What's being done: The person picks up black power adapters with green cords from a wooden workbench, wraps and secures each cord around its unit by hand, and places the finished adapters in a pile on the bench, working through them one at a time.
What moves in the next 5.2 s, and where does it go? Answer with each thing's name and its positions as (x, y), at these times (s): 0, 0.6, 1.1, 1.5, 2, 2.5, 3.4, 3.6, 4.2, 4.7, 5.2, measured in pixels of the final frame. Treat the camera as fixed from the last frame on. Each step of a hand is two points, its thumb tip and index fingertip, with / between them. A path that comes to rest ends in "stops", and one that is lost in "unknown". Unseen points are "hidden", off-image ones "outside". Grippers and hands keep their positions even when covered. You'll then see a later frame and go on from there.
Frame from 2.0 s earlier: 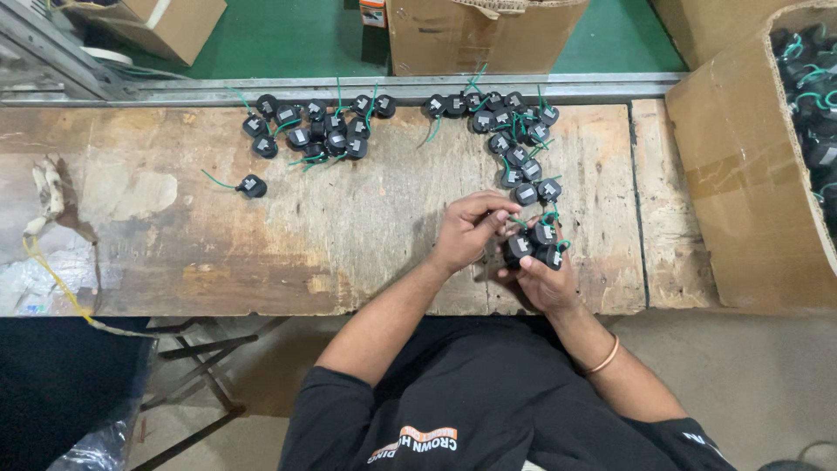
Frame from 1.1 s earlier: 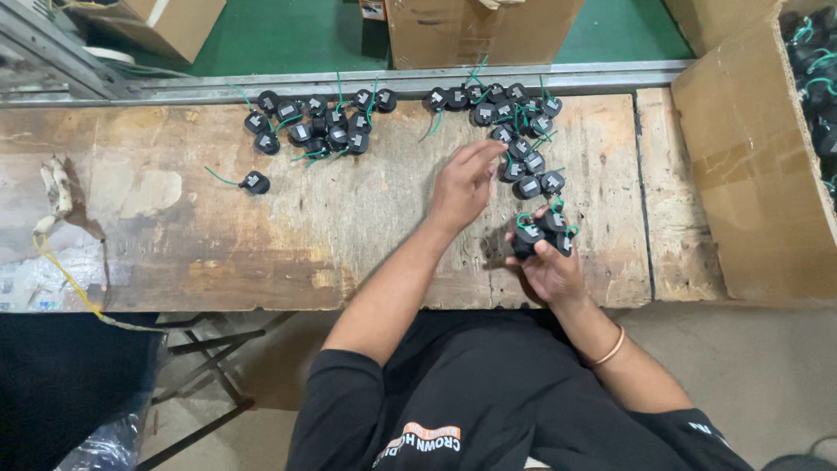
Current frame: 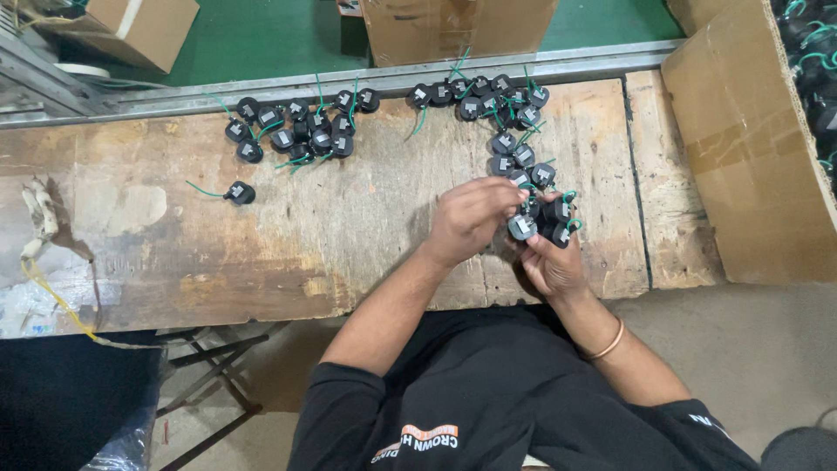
bunch of black adapters with green cords: (552, 221) (546, 235) (523, 308) (518, 297) (534, 244) (512, 233) (525, 228) (527, 225) (659, 199) (811, 37) hidden
black adapter with green cord: (522, 228) (512, 237) (526, 334) (520, 321) (532, 266) hidden hidden hidden hidden hidden hidden
black adapter with green cord: (518, 178) (518, 178) (518, 178) (518, 178) (518, 178) (518, 178) (518, 178) (518, 178) (434, 153) (443, 152) (459, 164)
black adapter with green cord: (543, 174) (543, 174) (545, 174) (498, 165) (461, 170) stops
left hand: (510, 206)/(518, 198) (513, 220)/(510, 208) (549, 241)/(578, 202) (503, 181)/(500, 153) (452, 147)/(458, 138) (523, 203)/(522, 194) (517, 221)/(511, 215) (505, 203)/(502, 190) (462, 162)/(430, 124) (466, 161)/(439, 119) (460, 149)/(458, 135)
right hand: (532, 239)/(547, 199) (513, 248)/(544, 217) (543, 334)/(517, 307) (536, 322)/(513, 291) (550, 266)/(530, 216) (507, 246)/(510, 199) (506, 244)/(525, 191) (522, 239)/(538, 189) (642, 214)/(699, 171) (820, 60)/(821, 48) (681, 137)/(710, 110)

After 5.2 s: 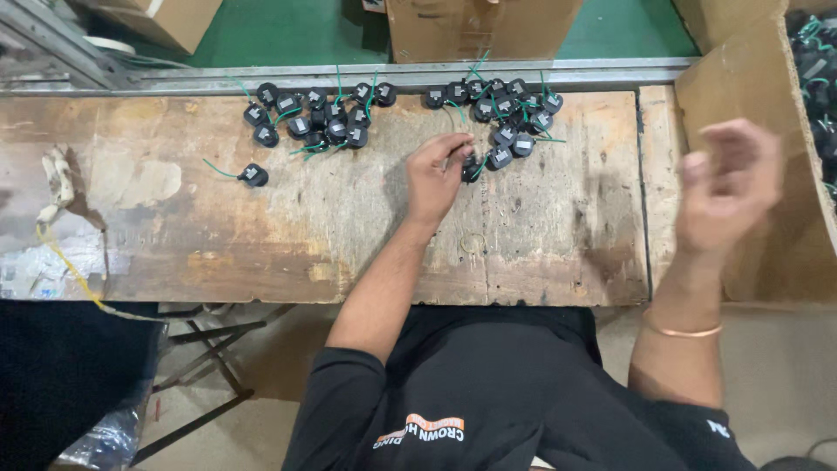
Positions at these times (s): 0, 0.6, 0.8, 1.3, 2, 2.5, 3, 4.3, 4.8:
black adapter with green cord: (468, 165) (537, 225) (518, 232) (523, 234) hidden hidden hidden hidden hidden
black adapter with green cord: (471, 173) (471, 173) (471, 173) (459, 166) (519, 233) (519, 236) (543, 220) hidden hidden
black adapter with green cord: (500, 157) (500, 157) (500, 157) (500, 157) (500, 157) (483, 161) (518, 197) (532, 235) (528, 232)
left hand: (470, 150)/(470, 136) (532, 229)/(531, 216) (530, 229)/(521, 212) (459, 178)/(460, 150) (521, 219)/(531, 208) (505, 194)/(491, 189) (506, 191)/(509, 180) (514, 238)/(528, 222) (518, 246)/(518, 233)
right hand: (689, 153)/(718, 128) (511, 235)/(511, 214) (507, 240)/(506, 218) (508, 240)/(511, 213) (504, 243)/(508, 225) (503, 243)/(512, 223) (514, 233)/(526, 200) (498, 244)/(501, 227) (507, 242)/(508, 219)

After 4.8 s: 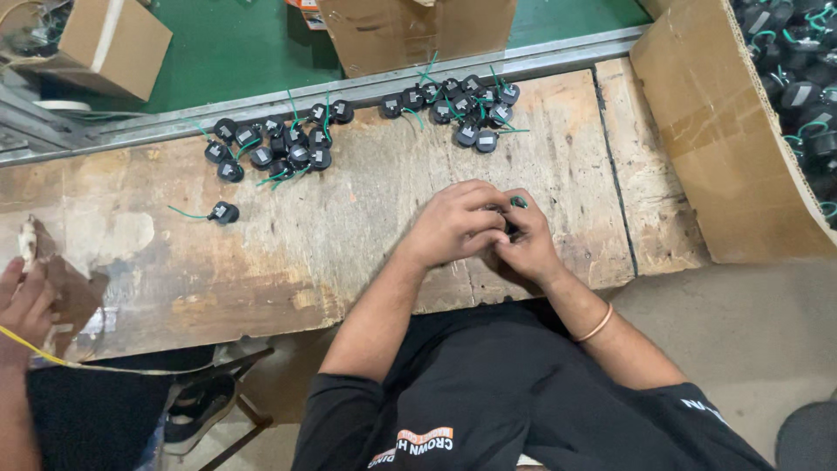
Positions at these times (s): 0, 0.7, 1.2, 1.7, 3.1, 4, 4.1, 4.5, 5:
black adapter with green cord: (499, 229) (496, 225) (521, 217) (520, 231) (521, 231) hidden hidden hidden hidden
black adapter with green cord: (391, 106) (391, 106) (391, 106) (413, 117) (503, 215) hidden hidden hidden hidden
black adapter with green cord: (412, 98) (412, 98) (412, 98) (412, 98) (412, 120) (432, 131) (431, 137) (494, 191) (518, 206)
left hand: (500, 239)/(498, 227) (498, 215)/(491, 199) (489, 199)/(473, 181) (405, 139)/(419, 131) (429, 129)/(415, 129) (429, 152)/(453, 127) (432, 149)/(449, 128) (483, 171)/(487, 155) (510, 198)/(515, 182)
right hand: (491, 236)/(489, 213) (489, 228)/(493, 207) (493, 219)/(511, 205) (490, 229)/(513, 220) (491, 231)/(501, 204) (543, 205)/(525, 186) (549, 201)/(528, 183) (533, 207)/(522, 177) (540, 207)/(529, 177)

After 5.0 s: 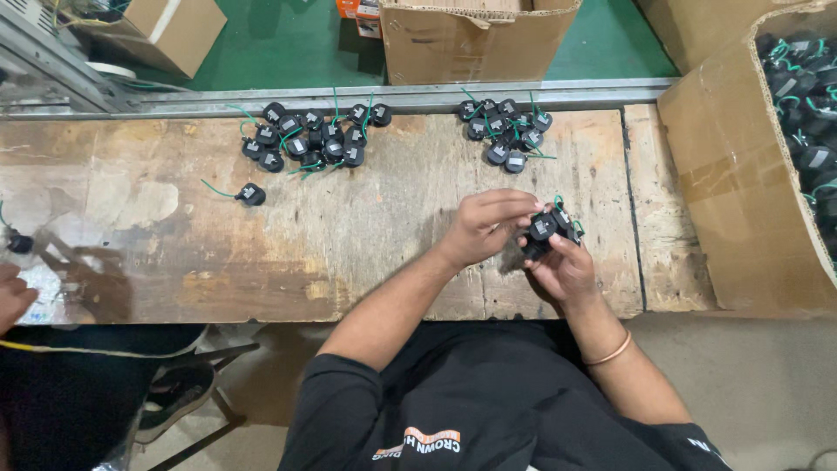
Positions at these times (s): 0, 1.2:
left hand: (528, 220)/(536, 205) (507, 239)/(504, 219)
right hand: (554, 235)/(546, 205) (532, 248)/(527, 221)

